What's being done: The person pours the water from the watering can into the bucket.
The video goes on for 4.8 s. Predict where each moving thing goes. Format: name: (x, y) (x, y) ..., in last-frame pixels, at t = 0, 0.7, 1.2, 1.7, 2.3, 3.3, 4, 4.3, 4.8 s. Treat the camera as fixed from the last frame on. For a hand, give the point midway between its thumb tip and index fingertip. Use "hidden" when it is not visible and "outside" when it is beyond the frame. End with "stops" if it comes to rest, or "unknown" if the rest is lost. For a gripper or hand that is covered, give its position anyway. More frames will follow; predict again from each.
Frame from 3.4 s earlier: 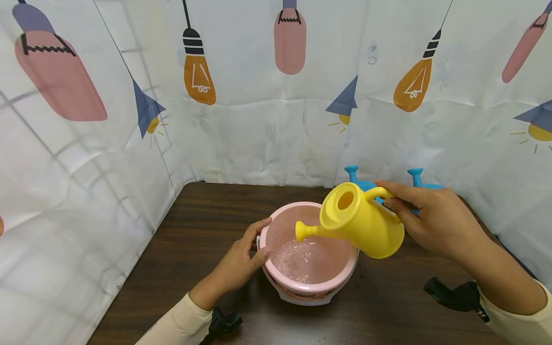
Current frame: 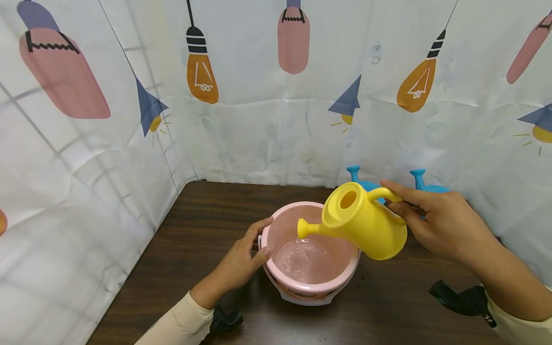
yellow watering can: (366, 222) (364, 223) (362, 222) (360, 222) (358, 222) (350, 224) (343, 226) stops
right hand: (383, 198) (381, 199) (377, 198) (371, 198) (368, 198) (347, 198) (334, 198) (328, 199) (328, 198)

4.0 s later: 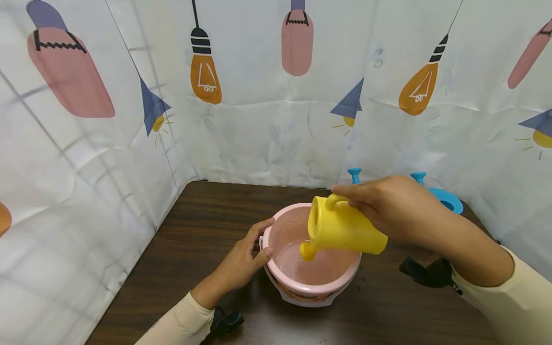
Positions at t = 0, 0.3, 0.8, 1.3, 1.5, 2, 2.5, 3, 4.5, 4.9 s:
yellow watering can: (346, 227) (343, 227) (343, 227) (344, 227) (344, 227) (345, 227) (349, 226) (356, 224) (381, 228) (389, 231)
right hand: (336, 199) (331, 200) (330, 200) (330, 200) (330, 200) (333, 199) (341, 197) (355, 196) (413, 210) (425, 224)

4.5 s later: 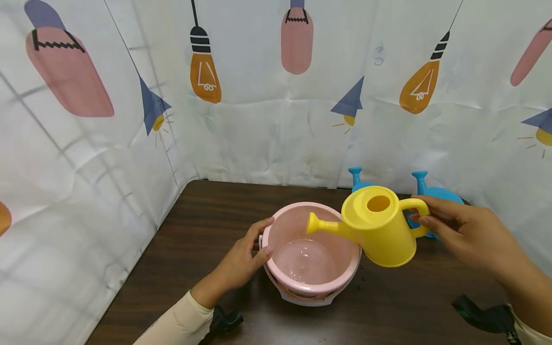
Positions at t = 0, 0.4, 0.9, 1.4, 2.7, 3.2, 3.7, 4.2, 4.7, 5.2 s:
yellow watering can: (380, 227) (389, 230) (412, 217) (426, 203) (410, 199) (405, 203) (401, 208) stops
right hand: (413, 210) (426, 223) (451, 227) (461, 220) (424, 218) (414, 221) (409, 225) (406, 231) (427, 231) (457, 228)

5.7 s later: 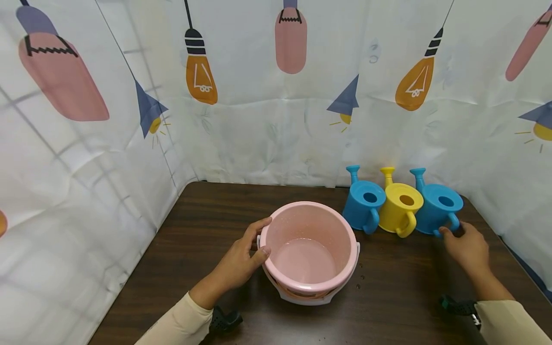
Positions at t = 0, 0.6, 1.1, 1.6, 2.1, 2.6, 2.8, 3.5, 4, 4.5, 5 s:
large blue watering can: (437, 208) (438, 207) (447, 201) (460, 196) (467, 193) (465, 191) (460, 190) (437, 197) (422, 204) (409, 212) (399, 220)
right hand: (450, 228) (448, 228) (458, 223) (478, 221) (493, 212) (492, 211) (489, 208) (477, 209) (464, 216) (450, 223) (438, 227)

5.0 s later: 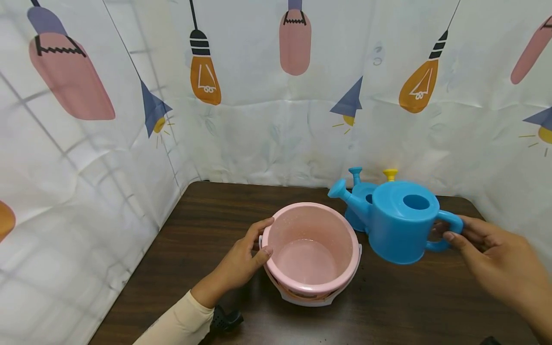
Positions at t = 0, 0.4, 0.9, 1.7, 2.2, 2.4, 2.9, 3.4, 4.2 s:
large blue watering can: (402, 221) (395, 224) (387, 227) (382, 229) (378, 227) (376, 226) (374, 224) (372, 223) (373, 228)
right hand: (441, 229) (433, 230) (429, 227) (424, 222) (417, 215) (415, 213) (407, 209) (401, 207) (404, 212)

